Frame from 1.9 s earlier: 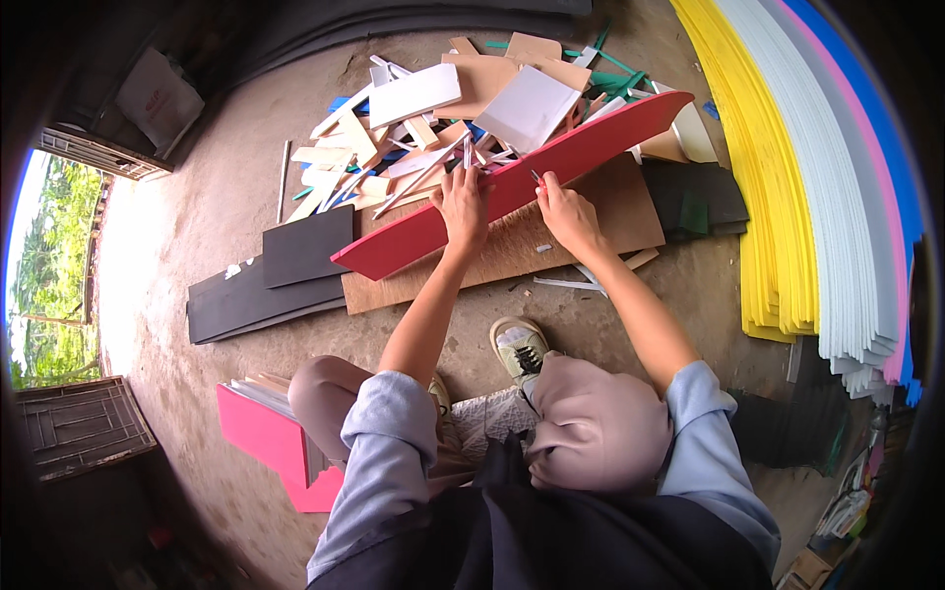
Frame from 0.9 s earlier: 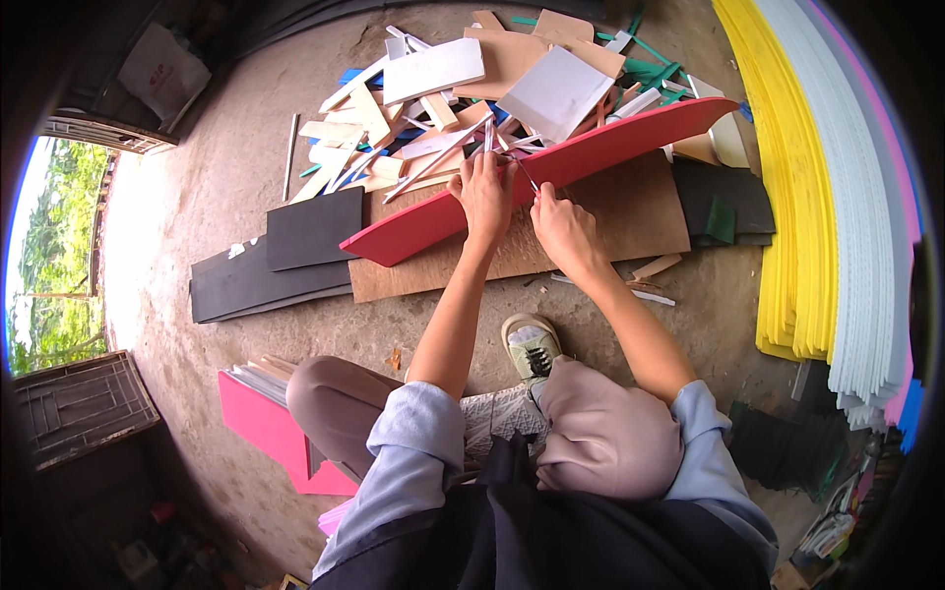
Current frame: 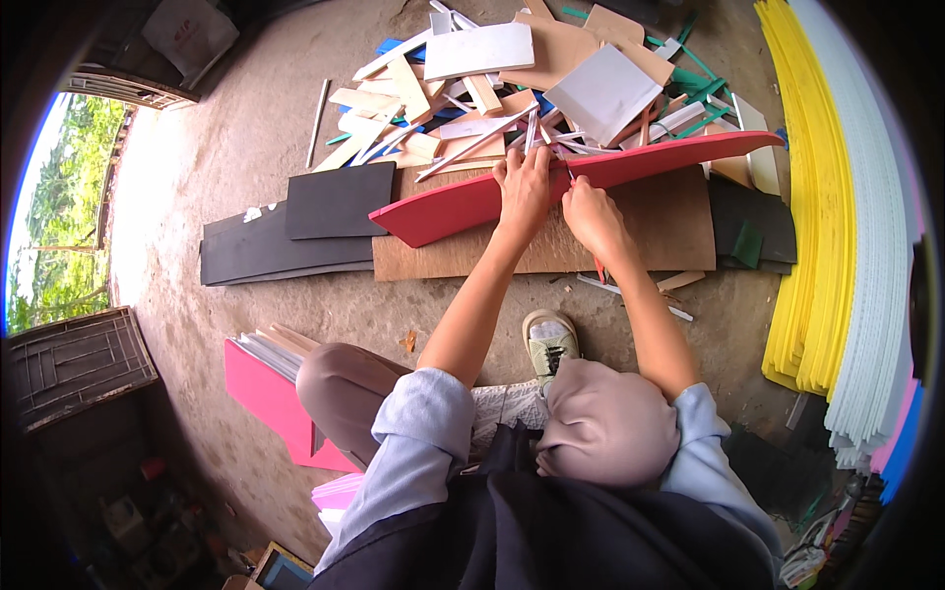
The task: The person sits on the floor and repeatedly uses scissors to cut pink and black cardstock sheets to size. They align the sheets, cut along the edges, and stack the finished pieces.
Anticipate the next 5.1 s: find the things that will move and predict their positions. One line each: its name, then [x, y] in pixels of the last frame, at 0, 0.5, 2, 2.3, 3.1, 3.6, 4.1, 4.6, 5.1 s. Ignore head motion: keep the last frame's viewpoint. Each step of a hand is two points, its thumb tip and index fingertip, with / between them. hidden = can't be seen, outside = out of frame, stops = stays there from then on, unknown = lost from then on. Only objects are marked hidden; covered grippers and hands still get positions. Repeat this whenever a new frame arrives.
red foam sheet: [569, 178] [565, 174] [633, 139] stops
red foam rectangle: hidden hidden [338, 120] [342, 138] [240, 396] [272, 386] stops
orange utility knife: [577, 192] [574, 195] [535, 182] [520, 203] hidden hidden hidden [508, 196] [546, 192]
left hand: [548, 173]/[549, 159] [548, 172]/[546, 162] [325, 187]/[328, 178] [348, 192]/[348, 185] [278, 441]/[267, 432] [305, 419]/[292, 421] [292, 405]/[269, 412] [420, 293]/[413, 275] [442, 204]/[443, 194]
right hand: [571, 190]/[581, 192] [571, 201]/[581, 202] [553, 197]/[550, 181] [521, 209]/[524, 182] [263, 376]/[264, 359] [294, 359]/[286, 342] [311, 331]/[301, 312] [510, 213]/[505, 188] [565, 211]/[556, 183]

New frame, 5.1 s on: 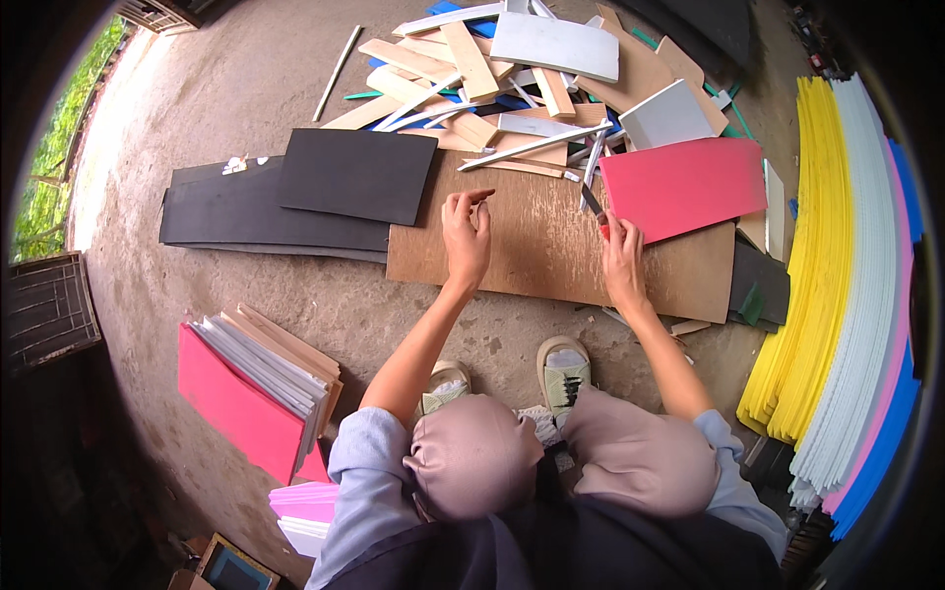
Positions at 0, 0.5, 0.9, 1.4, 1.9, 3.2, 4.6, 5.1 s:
red foam sheet: [684, 187] [685, 193] [653, 224] [540, 233] [625, 212] stops
orange utility knife: [600, 220] [689, 304] [703, 284] [641, 237] [551, 201] [659, 230] stops
black rectangular template: [357, 174] [357, 174] [357, 174] [357, 174] [343, 157] [494, 229] [488, 219] [489, 220]
left hand: [489, 206]/[492, 195] [621, 208]/[602, 187] [566, 236]/[557, 223] [401, 248]/[393, 232] [374, 175]/[353, 195] [416, 234]/[397, 210] [418, 221]/[408, 197] [414, 223]/[406, 206]
right hand: [611, 243]/[612, 213] [695, 286]/[709, 269] [715, 262]/[730, 248] [640, 213]/[652, 192] [555, 217]/[557, 189] [589, 226]/[600, 206] [583, 230]/[595, 208] [582, 234]/[594, 212]

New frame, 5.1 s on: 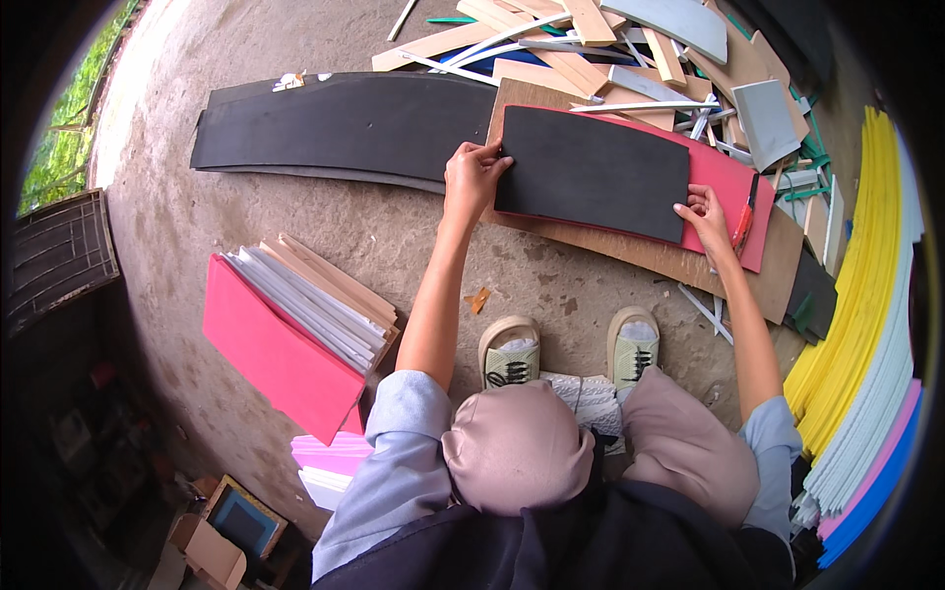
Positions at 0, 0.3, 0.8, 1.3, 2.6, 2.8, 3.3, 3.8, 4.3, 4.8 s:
orange utility knife: [746, 218] [746, 218] [746, 218] [746, 218] [746, 218] [740, 210] [741, 204] [690, 180] [689, 182] [676, 280]
left hand: [508, 162]/[499, 142] [510, 166]/[500, 141] [511, 218]/[510, 167] [513, 219]/[517, 172] [603, 204]/[594, 150] [664, 205]/[664, 156] [674, 204]/[675, 162] [669, 198]/[677, 161] [668, 197]/[677, 161] unknown
right hand: [675, 206]/[687, 187] [675, 207]/[686, 188] [671, 205]/[681, 185] [673, 206]/[683, 185] [739, 249]/[749, 240] [728, 233]/[741, 224] [727, 211]/[742, 207] [682, 185]/[689, 183] [680, 188]/[684, 189] [662, 286]/[670, 283]

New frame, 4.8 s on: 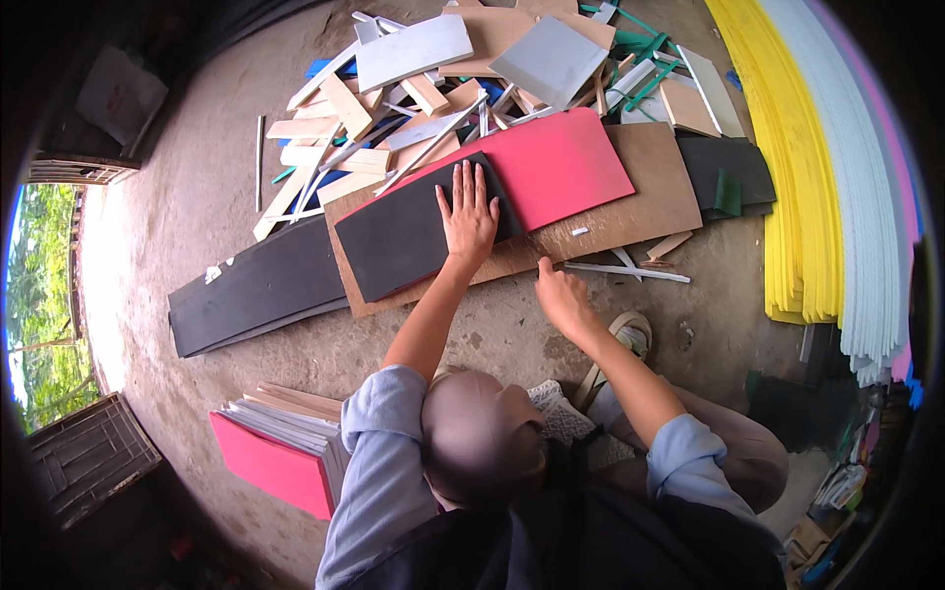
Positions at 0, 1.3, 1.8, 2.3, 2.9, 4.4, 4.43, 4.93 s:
red foam sheet: [549, 171] [549, 171] [549, 171] [549, 171] [549, 171] [516, 197] stops
orange utility knife: [546, 265] [506, 181] [539, 255] [584, 292] [506, 191] [553, 197] stops
black rectangular template: [424, 227] [424, 227] [424, 227] [424, 227] [296, 238] [291, 260] stops
right hand: [541, 278]/[549, 270] [494, 174]/[503, 176] [535, 255]/[539, 253] [557, 260]/[564, 260] [498, 186]/[507, 183] [552, 204]/[563, 205] stops

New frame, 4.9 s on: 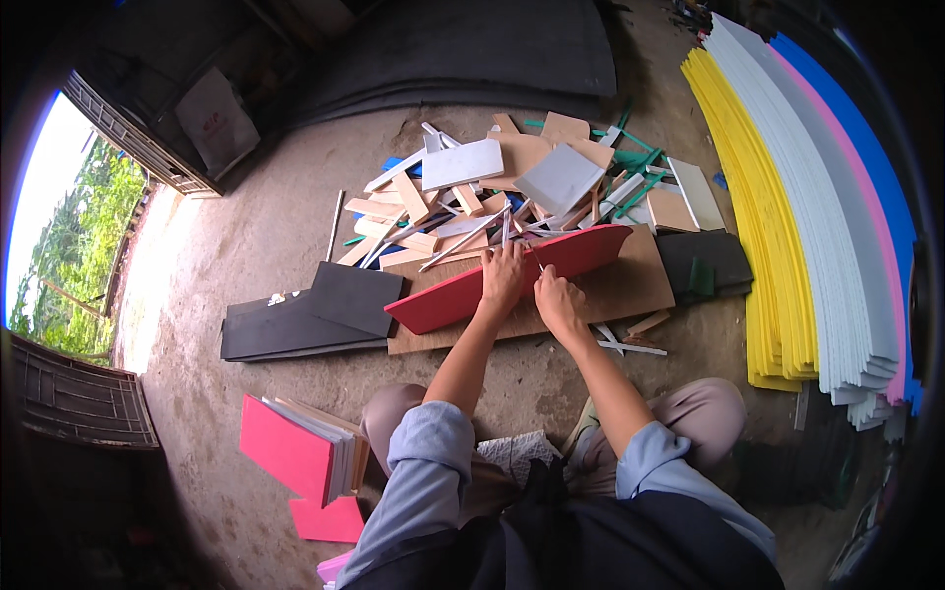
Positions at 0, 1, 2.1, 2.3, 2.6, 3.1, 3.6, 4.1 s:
red foam sheet: [523, 276] [516, 292] [492, 276] [500, 286] [467, 212] [400, 259] [458, 315] [456, 305]
orange utility knife: [543, 271] [545, 316] [569, 243] [546, 249] [566, 225] [529, 274] [541, 283] [488, 259]
left hand: [522, 260]/[519, 249] [527, 274]/[524, 266] [458, 245]/[447, 235] [459, 248]/[448, 236] [408, 263]/[385, 284] [362, 266]/[348, 266] [416, 314]/[401, 308] [387, 305]/[380, 321]
right hand: [542, 280]/[551, 280] [540, 326]/[550, 321] [528, 224]/[551, 215] [517, 242]/[528, 226] [541, 195]/[556, 196] [516, 253]/[518, 251] [518, 270]/[520, 266] [497, 273]/[496, 248]

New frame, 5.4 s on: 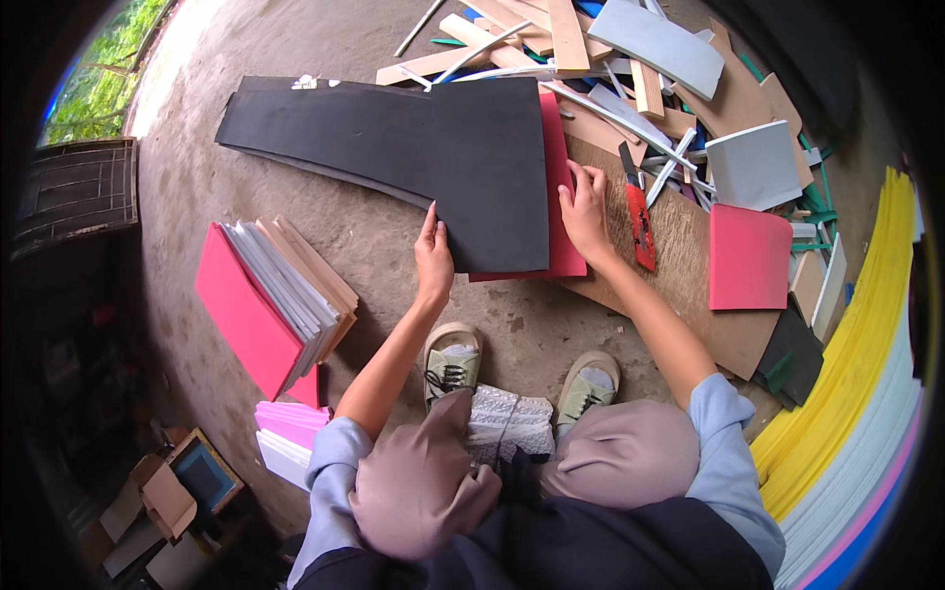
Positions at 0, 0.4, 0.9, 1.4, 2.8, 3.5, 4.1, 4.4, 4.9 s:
red foam sheet: [558, 199] [568, 259] [568, 259] [568, 259] [568, 259] [568, 259] [567, 252] [561, 153] [577, 219]
orange utility knife: [639, 217] [639, 217] [639, 217] [639, 217] [639, 217] [639, 217] [639, 217] [639, 217] [634, 197]
black rectangular template: [489, 174] [502, 179] [485, 188] [479, 193] [476, 190] [480, 184] [491, 178] [499, 179] [518, 184]
left hand: [441, 221]/[435, 200] [472, 231]/[462, 202] [472, 237]/[469, 204] [471, 240]/[469, 208] [495, 200]/[461, 158] [499, 201]/[466, 159] [480, 133]/[487, 89] [504, 154]/[500, 112] [546, 251]/[538, 165]
right hand: [562, 186]/[571, 160] [559, 203]/[571, 170] [567, 208]/[577, 169] [567, 212]/[576, 173] [571, 215]/[581, 173] [569, 220]/[588, 171] [560, 225]/[581, 177] [560, 217]/[579, 182] [629, 229]/[650, 200]

